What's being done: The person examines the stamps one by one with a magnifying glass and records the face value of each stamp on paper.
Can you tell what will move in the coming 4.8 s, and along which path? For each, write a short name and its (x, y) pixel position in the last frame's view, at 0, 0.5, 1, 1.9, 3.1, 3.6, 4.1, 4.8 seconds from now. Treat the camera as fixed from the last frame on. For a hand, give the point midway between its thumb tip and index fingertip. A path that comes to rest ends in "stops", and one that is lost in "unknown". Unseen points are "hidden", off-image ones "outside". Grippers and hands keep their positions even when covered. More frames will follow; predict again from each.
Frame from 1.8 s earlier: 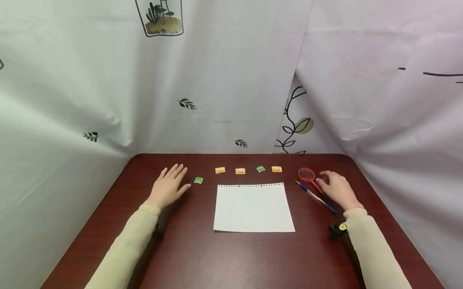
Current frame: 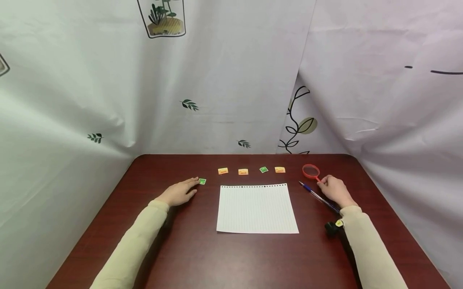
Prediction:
red magnifying glass: (314, 174) (295, 164) (267, 158) (229, 161) (212, 182) (211, 185) stops
right hand: (320, 186) (301, 174) (271, 169) (233, 172) (217, 190) (215, 193) stops

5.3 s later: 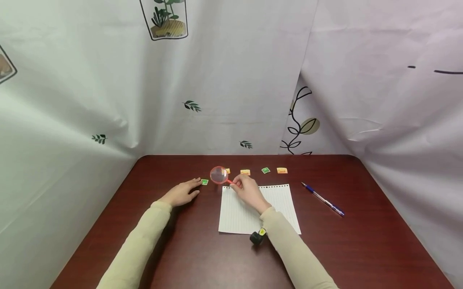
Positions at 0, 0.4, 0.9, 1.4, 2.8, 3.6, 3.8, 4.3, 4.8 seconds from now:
red magnifying glass: (224, 178) (256, 168) (292, 163) (319, 167) (329, 182) stops
right hand: (229, 187) (260, 176) (297, 171) (327, 177) (336, 193) (323, 184) (317, 187) (310, 192) (304, 192)

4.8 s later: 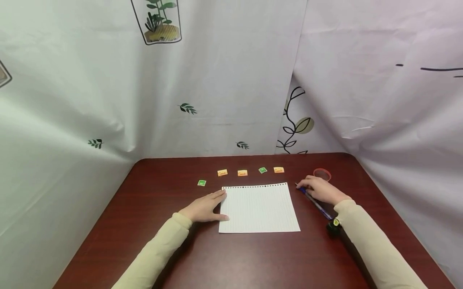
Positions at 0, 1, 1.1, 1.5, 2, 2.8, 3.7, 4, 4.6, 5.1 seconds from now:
blue ballpoint pen: (315, 202) (285, 184) (283, 181) (282, 171) (276, 162) (267, 163) (248, 179) stops
right hand: (301, 191) (299, 190) (299, 189) (293, 183) (280, 178) (254, 177) (234, 192) stops

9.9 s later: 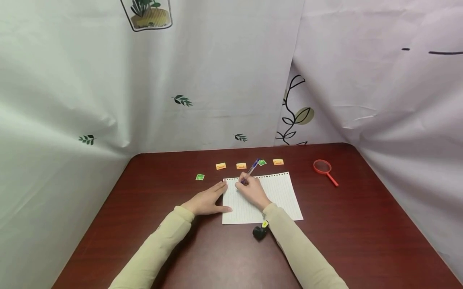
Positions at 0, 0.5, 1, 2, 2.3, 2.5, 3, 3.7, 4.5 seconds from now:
blue ballpoint pen: (248, 173) (252, 173) (264, 170) (295, 166) (303, 170) (307, 173) (307, 174) (304, 173) (301, 174)
right hand: (235, 186) (236, 183) (246, 174) (289, 177) (299, 180) (303, 183) stops

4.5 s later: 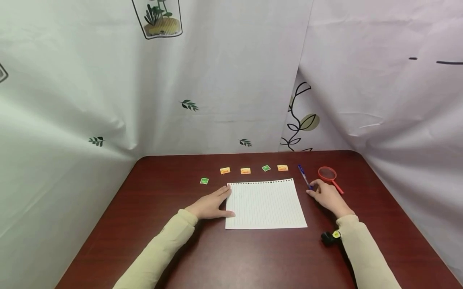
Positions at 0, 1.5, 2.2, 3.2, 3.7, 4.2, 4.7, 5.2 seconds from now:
red magnifying glass: (331, 178) (331, 178) (331, 178) (330, 178) (329, 178) (319, 166) (301, 145) (270, 135)
left hand: (229, 204) (220, 189) (219, 177) stops
right hand: (308, 190) (342, 177) (341, 187) (337, 191) (337, 191) (326, 177) (307, 156) (275, 147)

